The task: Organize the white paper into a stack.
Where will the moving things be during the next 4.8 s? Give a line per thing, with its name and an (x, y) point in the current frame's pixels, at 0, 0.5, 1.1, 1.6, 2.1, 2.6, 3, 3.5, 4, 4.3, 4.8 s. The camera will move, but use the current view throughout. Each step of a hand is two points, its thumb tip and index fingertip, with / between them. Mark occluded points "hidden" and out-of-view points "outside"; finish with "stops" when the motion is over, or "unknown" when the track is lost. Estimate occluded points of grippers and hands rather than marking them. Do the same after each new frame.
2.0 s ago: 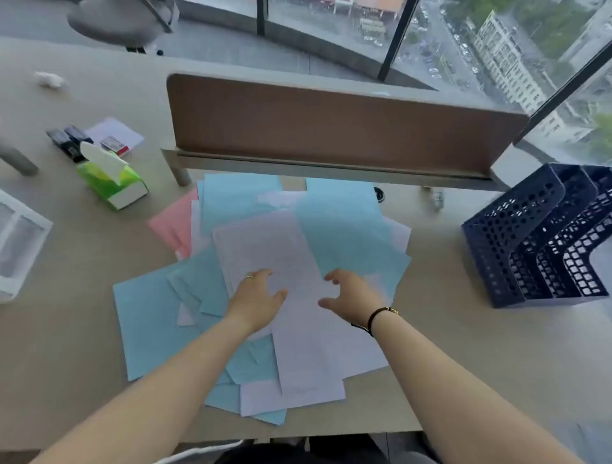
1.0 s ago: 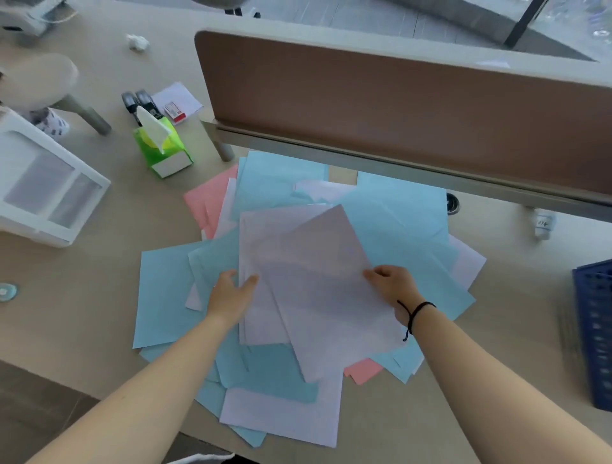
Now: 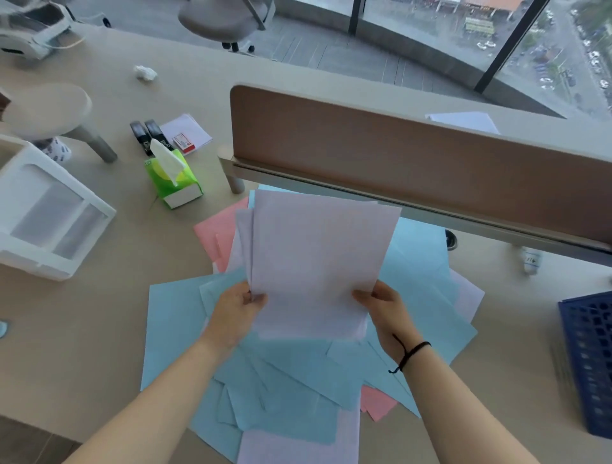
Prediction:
stack of white paper: (316, 263) (320, 312) (375, 305) (390, 308) (387, 309) (379, 309) (382, 319) (371, 329) (365, 357) (349, 347) (280, 307)
white paper sheet: (467, 297) (467, 297) (467, 297) (467, 293) (471, 291) (473, 289) (526, 351) (390, 372) hidden hidden hidden
left hand: (263, 302)/(270, 290) (280, 303)/(285, 298) (345, 293)/(350, 291) (362, 297)/(365, 297) (364, 300)/(365, 297) (357, 301)/(356, 294) (358, 304)/(360, 304) (354, 295)/(346, 304) (331, 326)/(337, 329) (322, 321)/(322, 324) (247, 293)/(249, 289)
right hand: (356, 299)/(346, 286) (363, 303)/(354, 295) (474, 317)/(476, 315) (464, 304)/(467, 309) (463, 303)/(457, 303) (466, 305)/(471, 316) (544, 296)/(518, 300) (440, 342)/(434, 339) (403, 329)/(418, 326) (384, 335)/(375, 327) (341, 231)/(337, 221)

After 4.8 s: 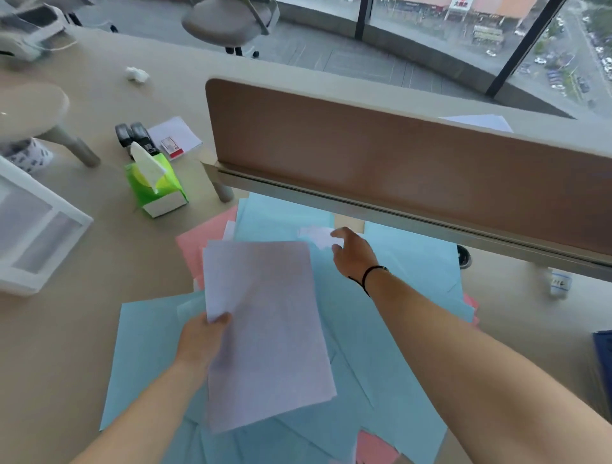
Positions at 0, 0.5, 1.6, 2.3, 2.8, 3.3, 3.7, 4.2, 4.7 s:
stack of white paper: (266, 333) (259, 317) (237, 326) (320, 295) (325, 311) (284, 288) (281, 327) (249, 319) (291, 336)
white paper sheet: (318, 236) (315, 236) (314, 245) (335, 266) hidden hidden hidden hidden hidden
left hand: (228, 316)/(230, 312) (224, 300)/(228, 302) (200, 314)/(208, 315) (256, 272)/(271, 267) (246, 258)/(253, 270) (233, 297)/(238, 277) (241, 346)/(243, 317) (211, 316)/(220, 304) (213, 285)/(207, 285)
right hand: (338, 246)/(334, 234) (319, 240)/(333, 231) (329, 235)/(325, 238) (342, 209)/(341, 217) (345, 215)/(332, 224) (337, 317)/(338, 293) (320, 356)/(321, 327) (296, 314)/(283, 306) (322, 349)/(317, 338)

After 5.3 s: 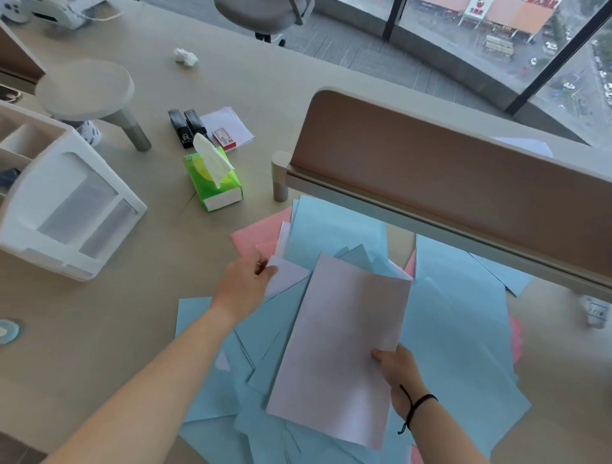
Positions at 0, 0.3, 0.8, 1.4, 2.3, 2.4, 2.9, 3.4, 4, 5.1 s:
stack of white paper: (342, 349) (343, 357) (372, 377) (366, 397) outside outside outside outside (444, 460) outside
white paper sheet: (284, 276) (299, 259) (338, 369) (363, 396) hidden hidden hidden hidden hidden hidden
left hand: (271, 266)/(264, 273) (265, 243)/(257, 247) (371, 444)/(376, 433) (335, 402)/(315, 376) outside outside outside outside outside outside
right hand: (374, 356)/(369, 344) (380, 367)/(372, 351) (396, 353)/(378, 365) (401, 403)/(392, 390) outside outside outside outside outside outside

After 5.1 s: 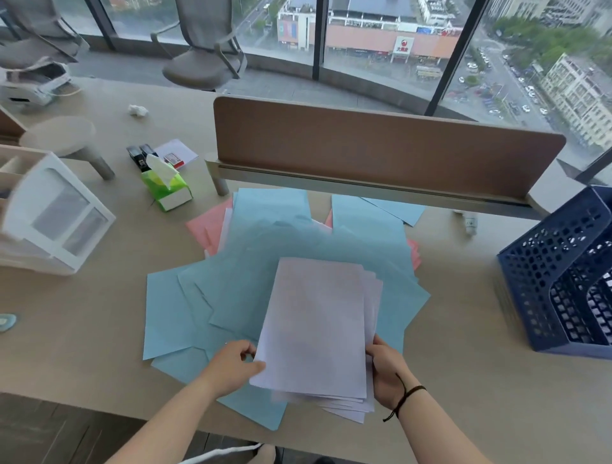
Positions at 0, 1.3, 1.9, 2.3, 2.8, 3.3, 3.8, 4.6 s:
stack of white paper: (318, 333) (291, 246) (290, 267) (288, 254) (291, 278) (295, 283) (293, 293) (289, 300)
white paper sheet: (226, 228) (226, 228) (226, 228) (226, 228) (226, 228) (227, 224) (213, 203) (280, 301)
left hand: (263, 364)/(250, 366) (250, 264)/(245, 241) (251, 272)/(253, 263) (247, 254)/(255, 245) unknown
right hand: (356, 355)/(347, 332) (329, 266)/(326, 254) (317, 276)/(322, 266) (316, 271)/(314, 260) (317, 283)/(312, 280) (316, 295)/(315, 293) (319, 300)/(315, 296) (328, 296)/(320, 286)

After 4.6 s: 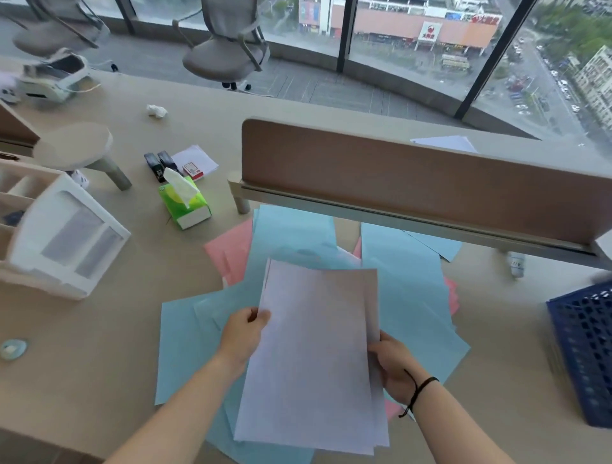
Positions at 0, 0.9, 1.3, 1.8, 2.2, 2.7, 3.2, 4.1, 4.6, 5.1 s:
stack of white paper: (316, 356) (302, 341) (289, 326) (280, 323) (257, 322) (295, 311) (270, 328) (293, 320) (289, 325) (286, 322)
white paper sheet: (348, 255) (348, 255) (341, 255) (342, 248) (340, 254) (311, 249) (311, 287) hidden hidden hidden
left hand: (269, 310)/(269, 326) (263, 332)/(265, 323) (253, 320)/(252, 311) (245, 318)/(244, 307) (222, 320)/(225, 303) (246, 303)/(259, 288) (260, 315)/(259, 294) (252, 309)/(258, 299) (249, 314)/(253, 305) (246, 311)/(252, 302)
right hand: (360, 354)/(350, 339) (360, 265)/(352, 261) (347, 255)/(333, 253) (345, 253)/(343, 257) (355, 249)/(356, 254) (353, 249)/(359, 248) (348, 247)/(332, 259) (359, 249)/(356, 249) (344, 259)/(361, 254) (350, 257)/(357, 259)

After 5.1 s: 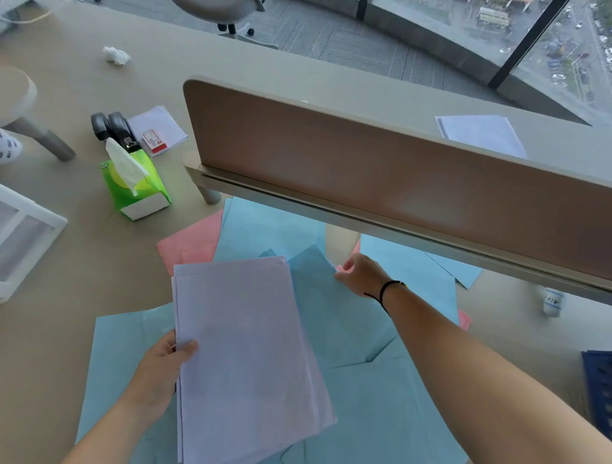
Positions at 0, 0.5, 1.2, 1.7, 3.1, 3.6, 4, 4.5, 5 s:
stack of white paper: (247, 359) (234, 381) (220, 427) (221, 415) (257, 405) (264, 409) (260, 418) outside outside
white paper sheet: (339, 271) (364, 300) (252, 410) (216, 407) hidden hidden hidden hidden hidden
white paper sheet: (179, 294) (179, 294) (179, 294) (179, 294) (184, 291) (173, 291) (111, 295) outside (301, 411)
left hand: (195, 344)/(205, 332) (186, 361)/(195, 346) (171, 403)/(183, 385) (165, 417)/(173, 396) (185, 299)/(183, 289) (168, 286)/(167, 296) (83, 259)/(92, 259) outside (209, 423)/(214, 425)
right hand: (340, 275)/(348, 280) (357, 297)/(370, 307) (208, 448)/(220, 437) outside/(192, 450) (294, 396)/(291, 386) (303, 404)/(296, 395) (302, 408)/(292, 397) (291, 434)/(310, 432) (343, 450)/(338, 434)

